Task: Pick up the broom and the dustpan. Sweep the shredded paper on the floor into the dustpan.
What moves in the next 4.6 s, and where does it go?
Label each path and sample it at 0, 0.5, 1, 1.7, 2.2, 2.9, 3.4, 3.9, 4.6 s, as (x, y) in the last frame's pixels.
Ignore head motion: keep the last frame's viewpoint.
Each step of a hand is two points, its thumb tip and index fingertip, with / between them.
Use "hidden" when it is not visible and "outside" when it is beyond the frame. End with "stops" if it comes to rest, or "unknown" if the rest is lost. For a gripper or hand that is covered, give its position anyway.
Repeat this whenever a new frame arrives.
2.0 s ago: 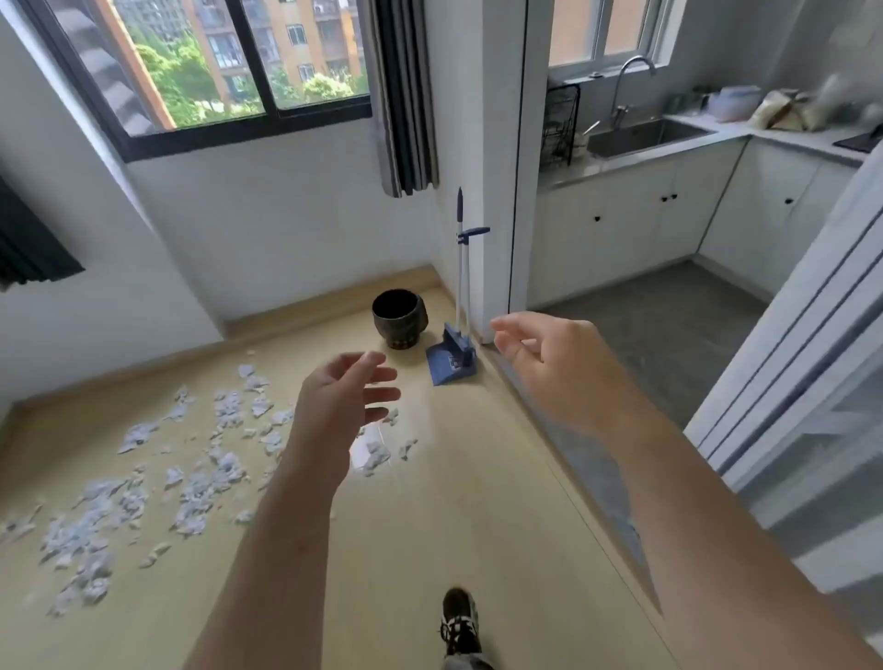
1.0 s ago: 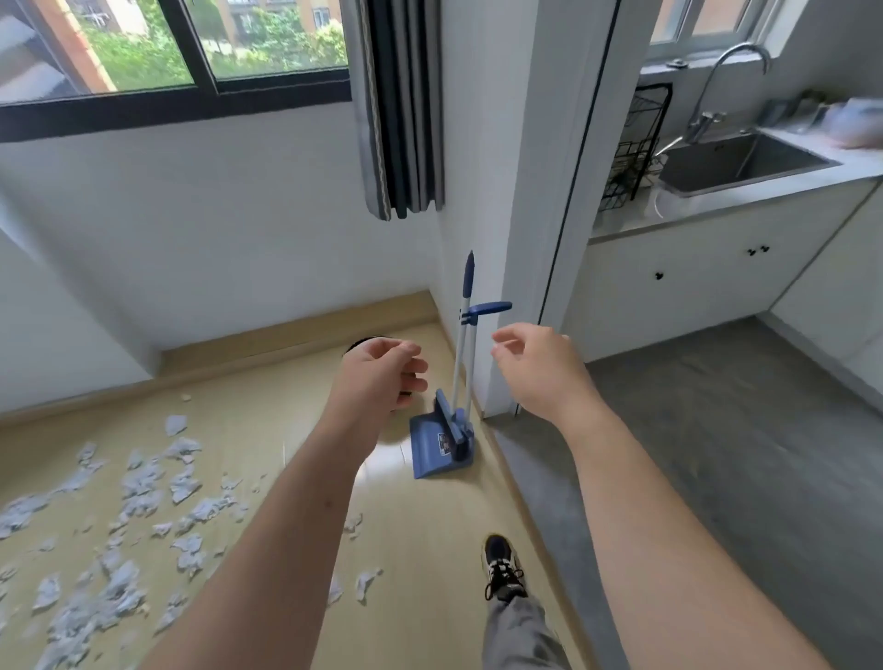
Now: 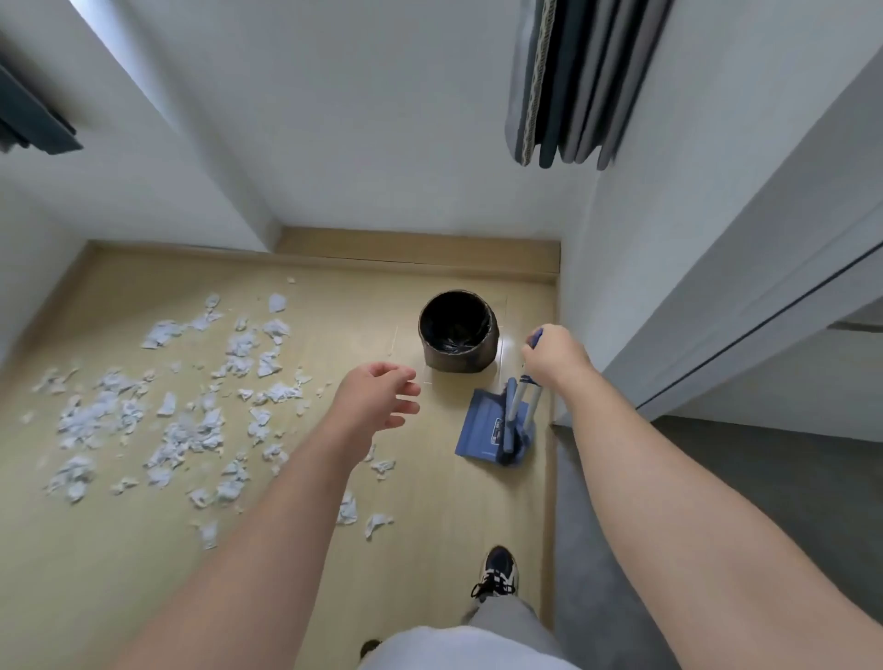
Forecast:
blue broom with white handle: (516, 398) (442, 379) (359, 417) (358, 457) (393, 456) (415, 576) (398, 468) (383, 381) (365, 391)
blue long-handled dustpan: (490, 427) (376, 515) (232, 652) (245, 662) outside outside (111, 635) (168, 492) (190, 403)
small pile of shredded paper: (410, 381) (410, 381) (410, 381) (410, 381) (410, 381) (410, 381) (410, 381) (410, 381) (342, 406)
left hand: (407, 374)/(412, 379) (355, 433)/(363, 448) (280, 472)/(293, 528) (217, 512)/(205, 580) (191, 513)/(173, 575) (83, 523)/(66, 591) (85, 497)/(75, 557) (149, 403)/(124, 457) (134, 376)/(105, 426)
right hand: (531, 349)/(532, 356) (342, 341)/(383, 360) (211, 429)/(245, 471) (192, 423)/(231, 446) (305, 483)/(306, 494) (312, 640)/(315, 640) (332, 589)/(323, 590) (325, 444)/(318, 445) (341, 393)/(341, 397)

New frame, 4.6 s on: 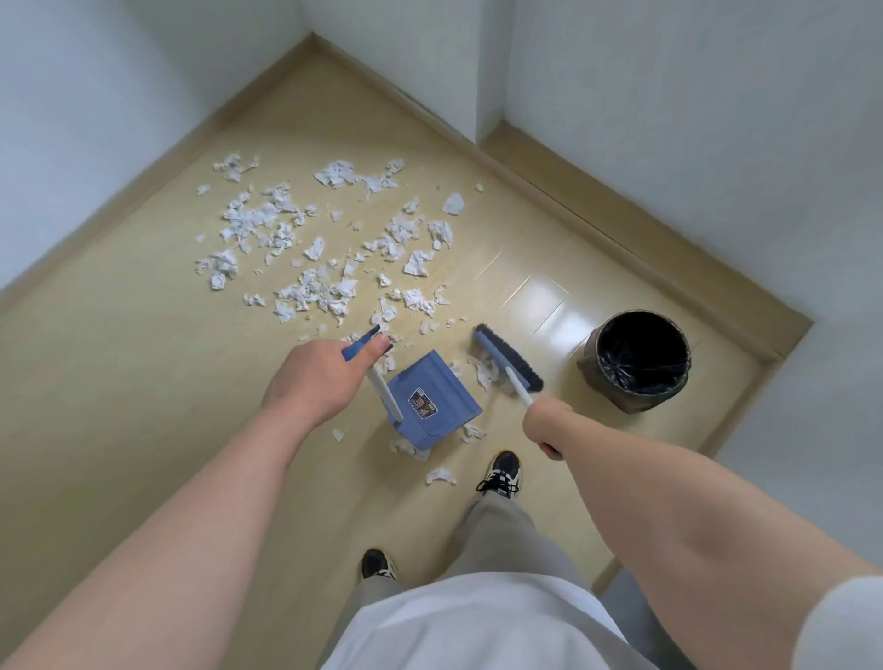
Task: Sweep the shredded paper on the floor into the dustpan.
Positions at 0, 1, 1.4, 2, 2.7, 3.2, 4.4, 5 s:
blue broom with white handle: (515, 377) (358, 564) (380, 618) (310, 652) (259, 636) (268, 636) (217, 581) (174, 632)
blue long-handled dustpan: (429, 401) (145, 625) (183, 664) (141, 643) (178, 630) (194, 620) (124, 622) (117, 622)
small pile of shredded paper: (481, 373) (397, 483) (386, 490) (386, 490) (299, 518) (226, 567) (116, 628) (124, 617)
left hand: (386, 332)/(338, 376) (138, 557)/(83, 579) (142, 595)/(107, 621) (122, 621)/(83, 647) (151, 608)/(120, 641) (168, 600)/(143, 641) (74, 610)/(46, 650) (80, 589)/(62, 626)
right hand: (556, 444)/(557, 452) (402, 642)/(416, 621) outside outside outside outside (255, 662)/(229, 667) outside

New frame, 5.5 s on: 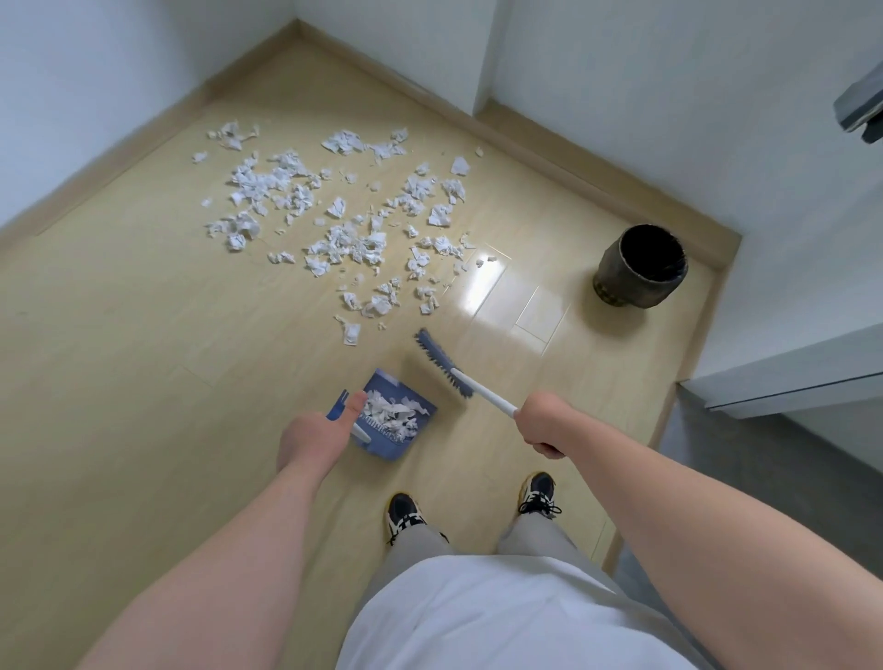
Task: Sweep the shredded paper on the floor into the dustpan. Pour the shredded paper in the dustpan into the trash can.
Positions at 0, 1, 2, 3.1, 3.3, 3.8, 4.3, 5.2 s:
blue broom with white handle: (473, 385) (748, 261) (860, 134) outside outside (879, 153) outside (882, 160)
blue long-handled dustpan: (389, 416) (636, 192) (793, 74) (818, 98) (817, 98) (820, 98) (827, 102) (831, 105)
small pile of shredded paper: (392, 413) (634, 195) (785, 87) (810, 113) (810, 113) (813, 120) (818, 114) (816, 128)
left hand: (360, 390)/(333, 444) (575, 191)/(561, 216) (756, 50)/(726, 59) (804, 76)/(784, 71) (801, 83)/(781, 79) (808, 87)/(789, 76) (808, 87)/(794, 78) (811, 95)/(795, 85)
right hand: (533, 429)/(529, 438) (721, 353)/(730, 345) (846, 189)/(837, 196) (870, 184)/(864, 188) (869, 185)/(862, 191) (867, 194)/(862, 201) (870, 198)/(864, 204) (864, 202)/(858, 208)

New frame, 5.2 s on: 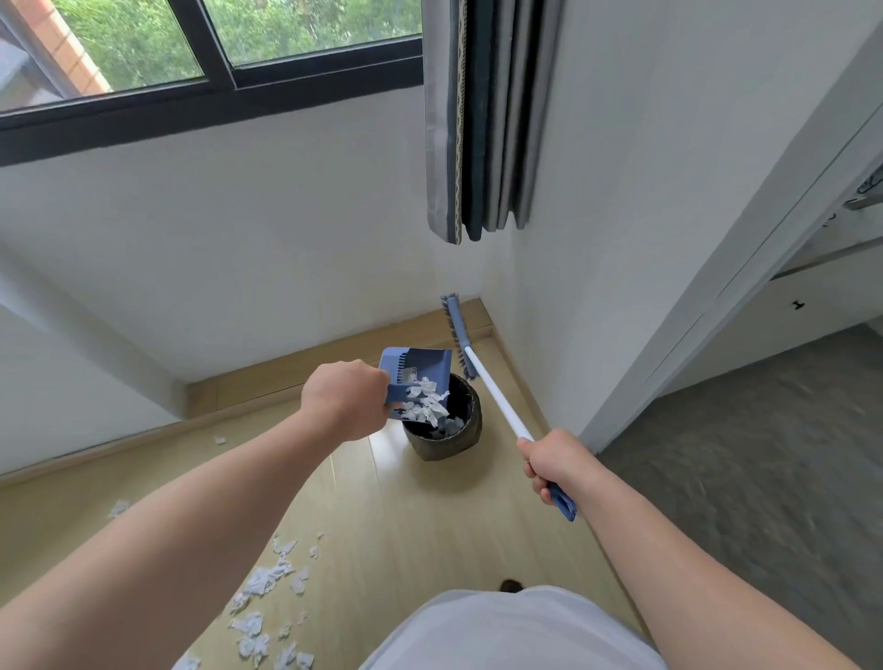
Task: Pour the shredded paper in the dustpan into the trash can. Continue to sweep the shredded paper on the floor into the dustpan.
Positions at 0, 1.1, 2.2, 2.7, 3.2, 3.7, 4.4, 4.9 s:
blue broom with white handle: (498, 395) (505, 398) (508, 403) (510, 400) (498, 391) (388, 400) (243, 571) (223, 518)
blue long-handled dustpan: (414, 381) (423, 374) (425, 377) (425, 376) (405, 370) (314, 462) outside outside
small pile of shredded paper: (424, 403) (434, 403) (445, 423) stops
left hand: (389, 390)/(367, 393) (404, 384)/(385, 384) (407, 391)/(387, 389) (405, 377)/(383, 377) (360, 358)/(341, 377) (216, 445)/(208, 469) outside outside
right hand: (525, 443)/(527, 465) (531, 446)/(531, 466) (535, 452)/(536, 472) (538, 451)/(539, 473) (526, 439)/(530, 459) (429, 447)/(432, 457) (283, 575)/(267, 579) (249, 524)/(249, 530)

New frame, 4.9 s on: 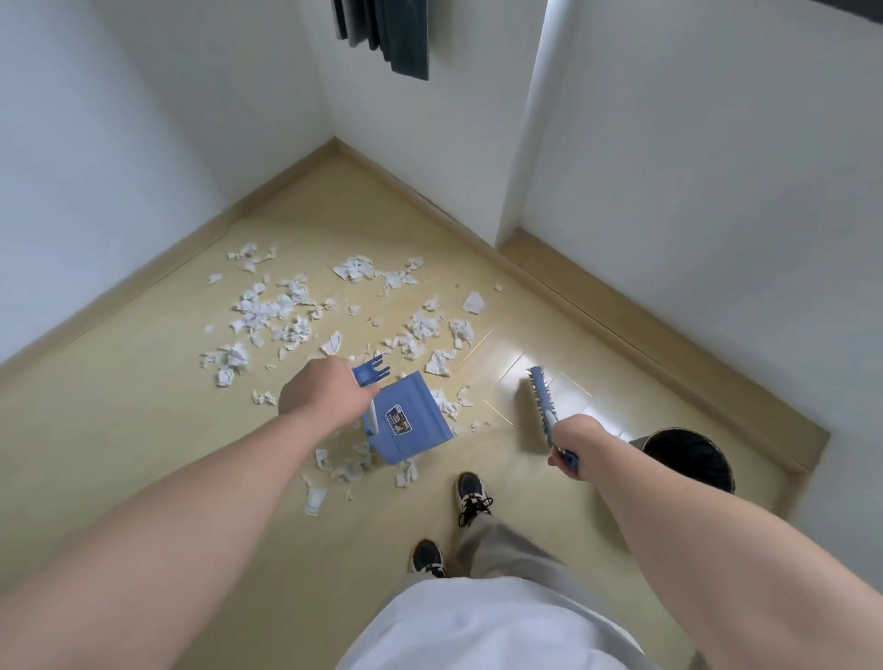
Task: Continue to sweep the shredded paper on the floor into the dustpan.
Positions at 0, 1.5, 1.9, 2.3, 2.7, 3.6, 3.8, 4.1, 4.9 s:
blue broom with white handle: (549, 417) (301, 474) (230, 499) (146, 561) (185, 567) (269, 443) (305, 431) (377, 446) (275, 380)
blue long-handled dustpan: (406, 417) (118, 513) (26, 576) (1, 571) (29, 549) (117, 490) (137, 473) (151, 450) (142, 323)
large patch of shredded paper: (334, 338) (275, 383) (343, 349) (343, 349) (343, 349) (343, 349) (343, 349) (343, 349) (302, 323)
left hand: (374, 384)/(352, 397) (54, 492)/(17, 529) outside outside outside (84, 454)/(58, 478) (104, 435)/(80, 455) (133, 406)/(107, 426) (123, 296)/(99, 308)
right hand: (560, 445)/(557, 449) (303, 513)/(306, 513) (248, 552)/(245, 553) (197, 593)/(202, 602) (243, 585)/(239, 591) (325, 467)/(327, 472) (352, 481)/(350, 494) (389, 506)/(379, 510) (278, 403)/(275, 405)

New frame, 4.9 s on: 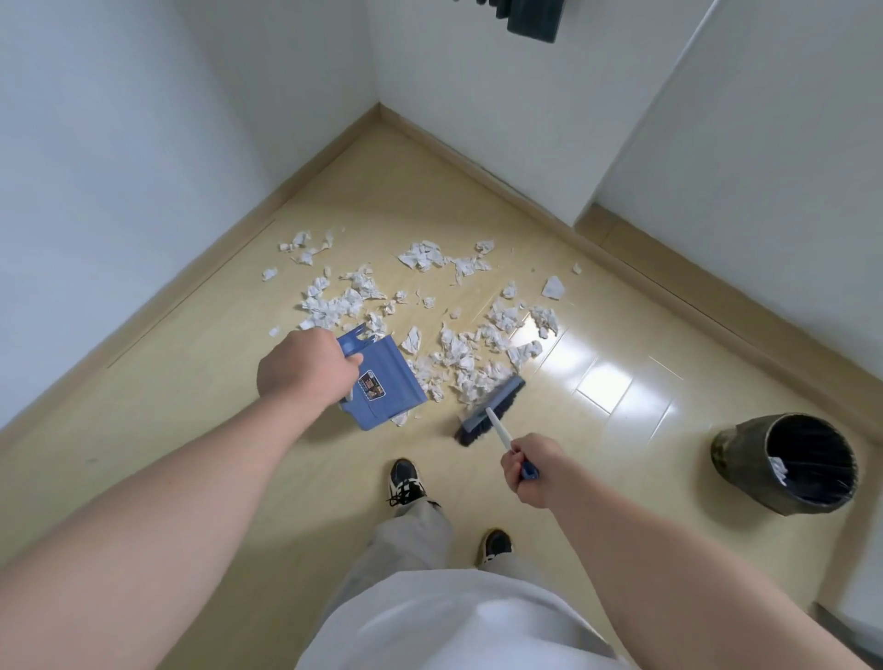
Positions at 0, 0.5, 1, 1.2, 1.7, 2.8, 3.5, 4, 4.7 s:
blue broom with white handle: (497, 424) (452, 354) (596, 318) (626, 294) (541, 253) (649, 190) (526, 168) (488, 172) (462, 179)
blue long-handled dustpan: (378, 383) (333, 320) (408, 265) (459, 236) (481, 189) (504, 163) (431, 176) (382, 224) (319, 230)
large patch of shredded paper: (435, 336) (406, 307) (452, 293) (452, 293) (473, 263) (506, 195) (475, 184) (442, 186) (383, 224)
left hand: (350, 352)/(330, 369) (323, 275)/(303, 290) (400, 221)/(377, 234) (433, 198)/(414, 206) (431, 154)/(419, 166) (449, 142)/(436, 155) (371, 172)/(359, 192) (313, 209)/(304, 234) (267, 203)/(256, 222)
right hand: (512, 452)/(504, 454) (483, 387)/(476, 390) (601, 342)/(588, 338) (611, 322)/(604, 318) (570, 278)/(564, 284) (643, 216)/(641, 213) (540, 187)/(527, 195) (517, 186)/(518, 173) (492, 198)/(485, 195)

